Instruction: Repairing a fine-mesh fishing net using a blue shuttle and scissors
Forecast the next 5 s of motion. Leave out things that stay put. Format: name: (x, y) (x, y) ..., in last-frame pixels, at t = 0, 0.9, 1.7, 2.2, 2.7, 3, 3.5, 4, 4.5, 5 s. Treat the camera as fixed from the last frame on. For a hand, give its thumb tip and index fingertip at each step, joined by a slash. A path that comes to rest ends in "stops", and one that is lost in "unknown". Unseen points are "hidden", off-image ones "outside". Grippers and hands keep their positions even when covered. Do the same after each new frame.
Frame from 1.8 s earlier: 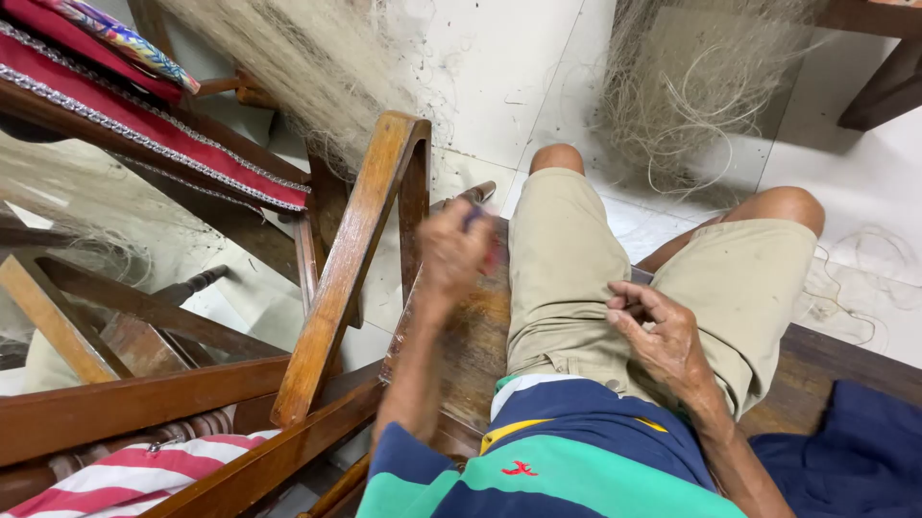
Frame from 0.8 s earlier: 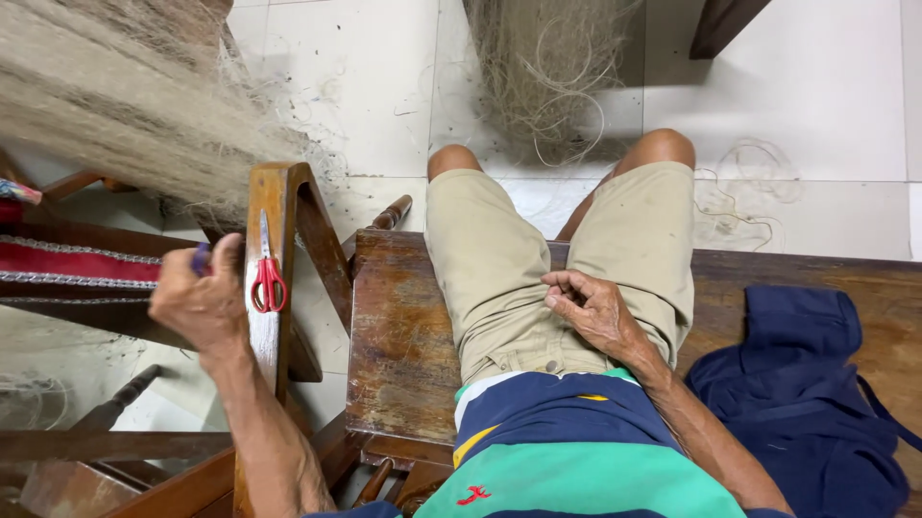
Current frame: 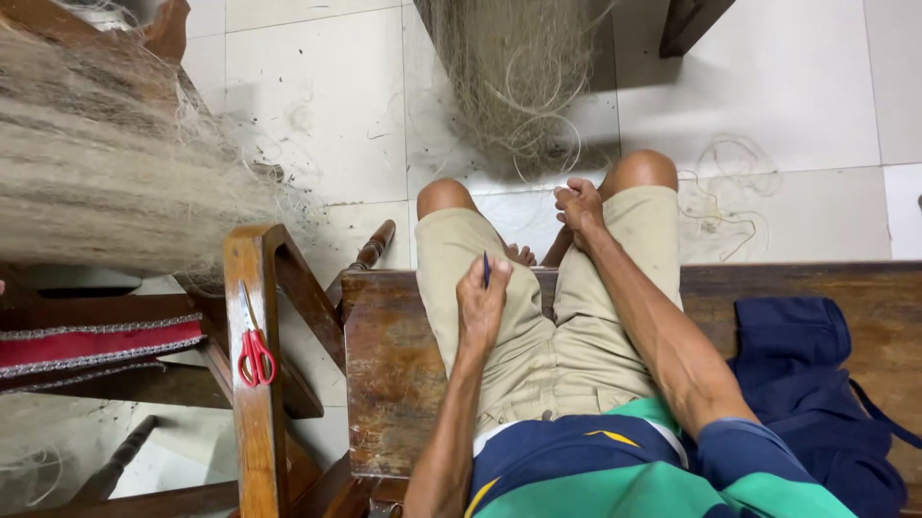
blue netting shuttle: (486, 272) (514, 280) (560, 263) (493, 280) (514, 291) (549, 301) (544, 280) (540, 263) (582, 255) (522, 258)
fine-mesh fishing net: (516, 83) (517, 59) (550, 65) (530, 97) (536, 99) (534, 95) (537, 86) (543, 87) stops
left hand: (504, 262)/(507, 269) (520, 256)/(533, 260) (587, 264)/(585, 270) (523, 268)/(526, 272) (541, 277)/(549, 288) (590, 290)/(584, 290) (568, 252)/(589, 266) (567, 260)/(565, 265) (600, 253)/(614, 262) (527, 237)/(535, 241)
right hand: (554, 186)/(567, 181) (650, 226)/(631, 217) (735, 264)/(724, 249) (672, 255)/(668, 237) (632, 303)/(659, 271) (590, 313)/(585, 304) (666, 307)/(662, 292) (685, 286)/(676, 282) (687, 298)/(680, 278) (698, 280)/(684, 270)

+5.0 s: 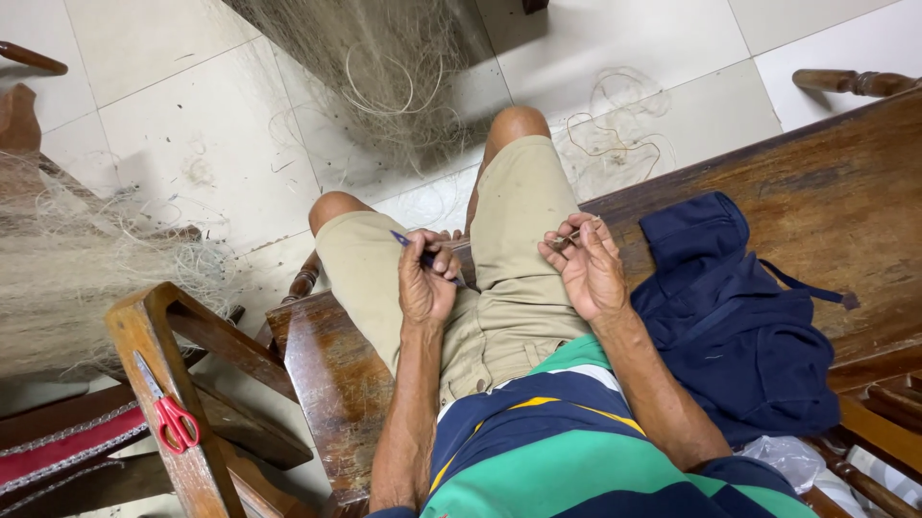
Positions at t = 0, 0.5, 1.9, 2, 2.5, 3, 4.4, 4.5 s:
blue netting shuttle: (419, 253) (392, 268) (289, 318) (284, 320) (285, 325) (299, 335) (261, 322) (260, 320)
fine-mesh fishing net: (382, 83) (372, 90) (369, 94) (368, 95) (372, 99) (372, 109) (370, 86) (367, 90)
left hand: (418, 232)/(427, 233) (386, 245)/(395, 239) (269, 290)/(275, 287) (264, 293)/(269, 291) (274, 301)/(277, 297) (291, 312)/(297, 311) (254, 293)/(255, 292) (256, 296)/(253, 300)
right hand: (586, 224)/(572, 218) (579, 221)/(570, 213) (681, 165)/(682, 168) (683, 152)/(688, 155) (668, 129)/(676, 123) (650, 127)/(657, 122) (649, 146)/(656, 145) (652, 144)/(664, 143)

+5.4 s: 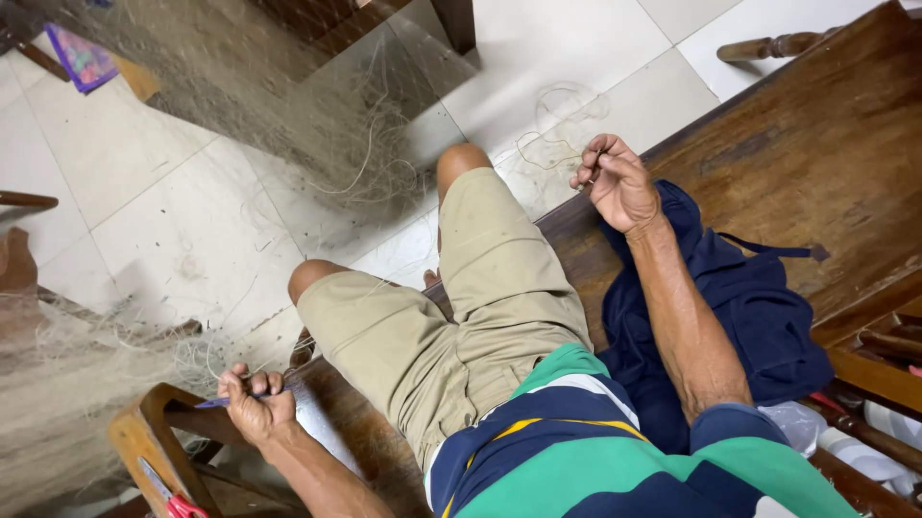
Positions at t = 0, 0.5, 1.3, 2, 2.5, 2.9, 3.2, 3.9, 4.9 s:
blue netting shuttle: (230, 400) (239, 398) (237, 404) (256, 404) (268, 401) (313, 390) (332, 373) (313, 337) (304, 353)
fine-mesh fishing net: (317, 108) (323, 109) (306, 169) (316, 181) (310, 184) (311, 185) (313, 187) (318, 168) (334, 133)
left hand: (221, 365)/(231, 380) (230, 364)/(233, 378) (240, 371)/(238, 383) (247, 376)/(250, 383) (275, 374)/(277, 372) (320, 363)/(322, 361) (347, 345)/(349, 342) (320, 310)/(321, 313) (298, 324)/(299, 327)
right hand: (596, 157)/(595, 146) (589, 168)/(592, 141) (588, 137)/(599, 122) (566, 138)/(567, 128) (522, 154)/(519, 132) (422, 250)/(412, 282) (408, 233)/(403, 233) (544, 192)/(536, 193) (615, 171)/(608, 175)

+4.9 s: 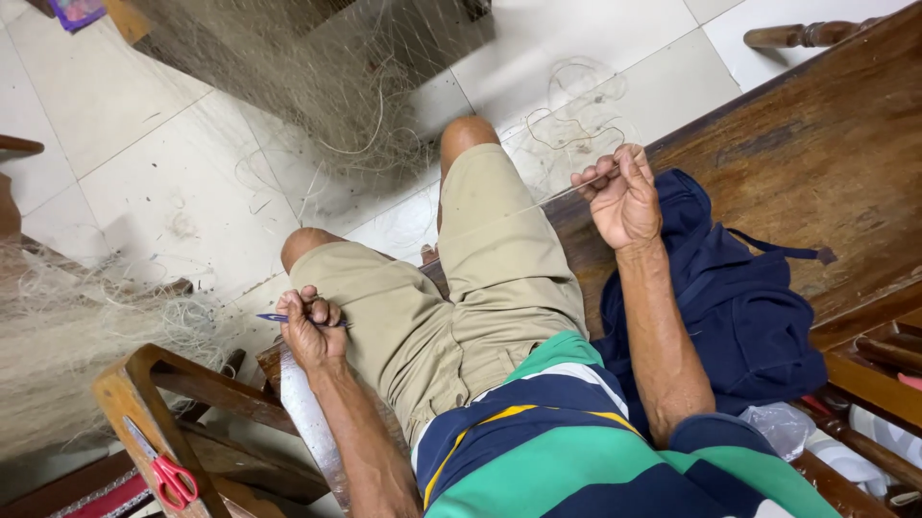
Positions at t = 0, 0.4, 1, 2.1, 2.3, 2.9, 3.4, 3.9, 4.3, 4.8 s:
blue netting shuttle: (292, 319) (290, 324) (261, 351) (243, 375) (235, 376) (260, 375) (261, 372) (263, 374) (257, 379) (269, 372)
fine-mesh fishing net: (331, 89) (327, 90) (341, 94) (335, 109) (335, 109) (321, 104) (314, 99) (316, 92) (318, 89) (294, 94)
left hand: (287, 290)/(288, 292) (285, 294)/(286, 298) (245, 318)/(250, 334) (233, 343)/(238, 350) (223, 346)/(228, 352) (253, 344)/(254, 347) (251, 341)/(253, 344) (261, 342)/(264, 344) (256, 346)/(257, 350) (272, 340)/(271, 344)
right hand: (626, 151)/(619, 155) (635, 150)/(630, 156) (639, 112)/(639, 107) (560, 169)/(552, 170) (552, 175)/(545, 173) (519, 161)/(519, 146) (502, 184)/(494, 181) (473, 249)/(478, 202) (506, 180)/(499, 174) (554, 169)/(549, 142)

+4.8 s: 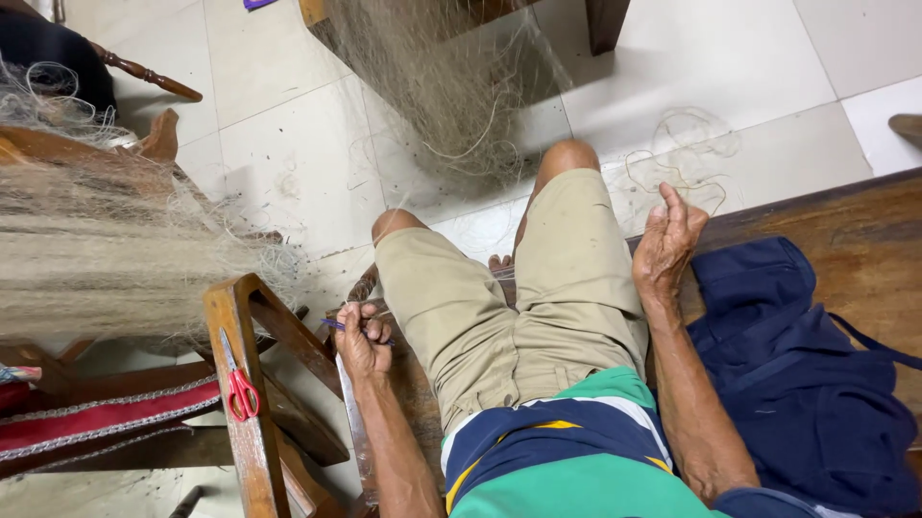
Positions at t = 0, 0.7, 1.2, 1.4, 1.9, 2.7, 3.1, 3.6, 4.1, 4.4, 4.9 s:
blue netting shuttle: (343, 327) (357, 318) (353, 321) (340, 316) (356, 299) (357, 282) (387, 304) (481, 290) (517, 280) (494, 255) (515, 243)
fine-mesh fishing net: (439, 89) (436, 99) (438, 99) (441, 96) (455, 87) (439, 112) (448, 111) (438, 107) (433, 105) stops
left hand: (353, 300)/(351, 303) (372, 297)/(369, 298) (368, 298)/(364, 299) (356, 294)/(350, 296) (371, 276)/(367, 281) (363, 258)/(372, 266) (400, 280)/(401, 280) (518, 284)/(504, 284) (568, 280)/(555, 275) (534, 261)/(535, 246) (525, 216)/(545, 217)
right hand: (661, 207)/(663, 180) (655, 200)/(663, 176) (613, 235)/(637, 211) (635, 225)/(632, 214) (703, 202)/(708, 177) (706, 202)/(708, 200) (652, 186)/(657, 179) (637, 239)/(636, 238) (595, 264)/(569, 257) (633, 281)/(598, 272) (714, 327)/(682, 303)

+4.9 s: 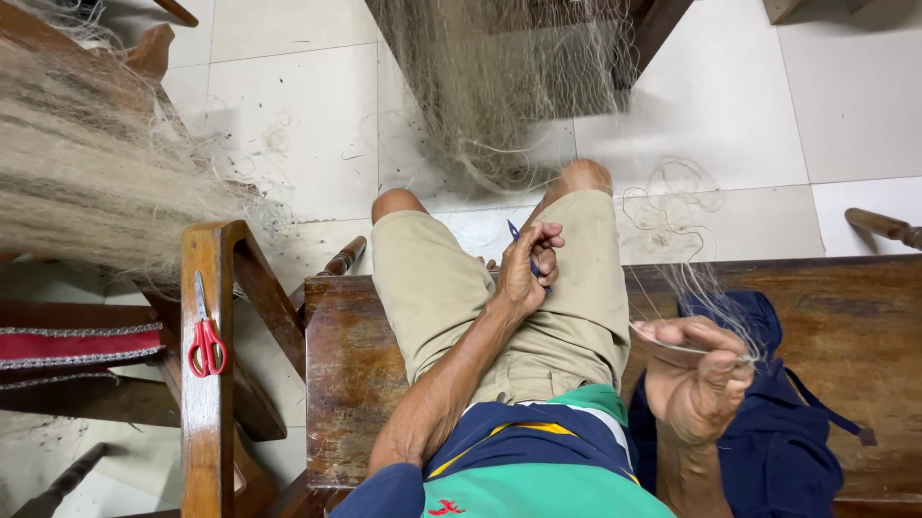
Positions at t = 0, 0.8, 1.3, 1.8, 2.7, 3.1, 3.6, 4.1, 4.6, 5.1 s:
blue netting shuttle: (523, 248) (474, 235) (518, 256) (496, 218) (369, 269) (355, 272) (312, 256) (302, 255) (262, 242) (288, 233)
fine-mesh fishing net: (483, 94) (478, 84) (481, 90) (473, 82) (484, 109) (485, 106) (492, 102) (501, 116) (485, 125) (498, 84)
left hand: (539, 223)/(556, 228) (483, 208)/(491, 197) (518, 221)/(541, 224) (501, 187)/(511, 182) (366, 242)/(375, 239) (355, 245)/(362, 242) (307, 226)/(316, 222) (300, 225)/(307, 223) (260, 212)/(268, 212) (295, 206)/(301, 208)
right hand: (722, 357)/(694, 331) (829, 299)/(797, 283) (866, 340)/(828, 318) (902, 332)/(861, 316) (736, 205)/(730, 202) (738, 211)/(730, 206) (732, 206)/(722, 202) (725, 206)/(717, 200) (684, 196)/(679, 189) (670, 180)/(665, 177)

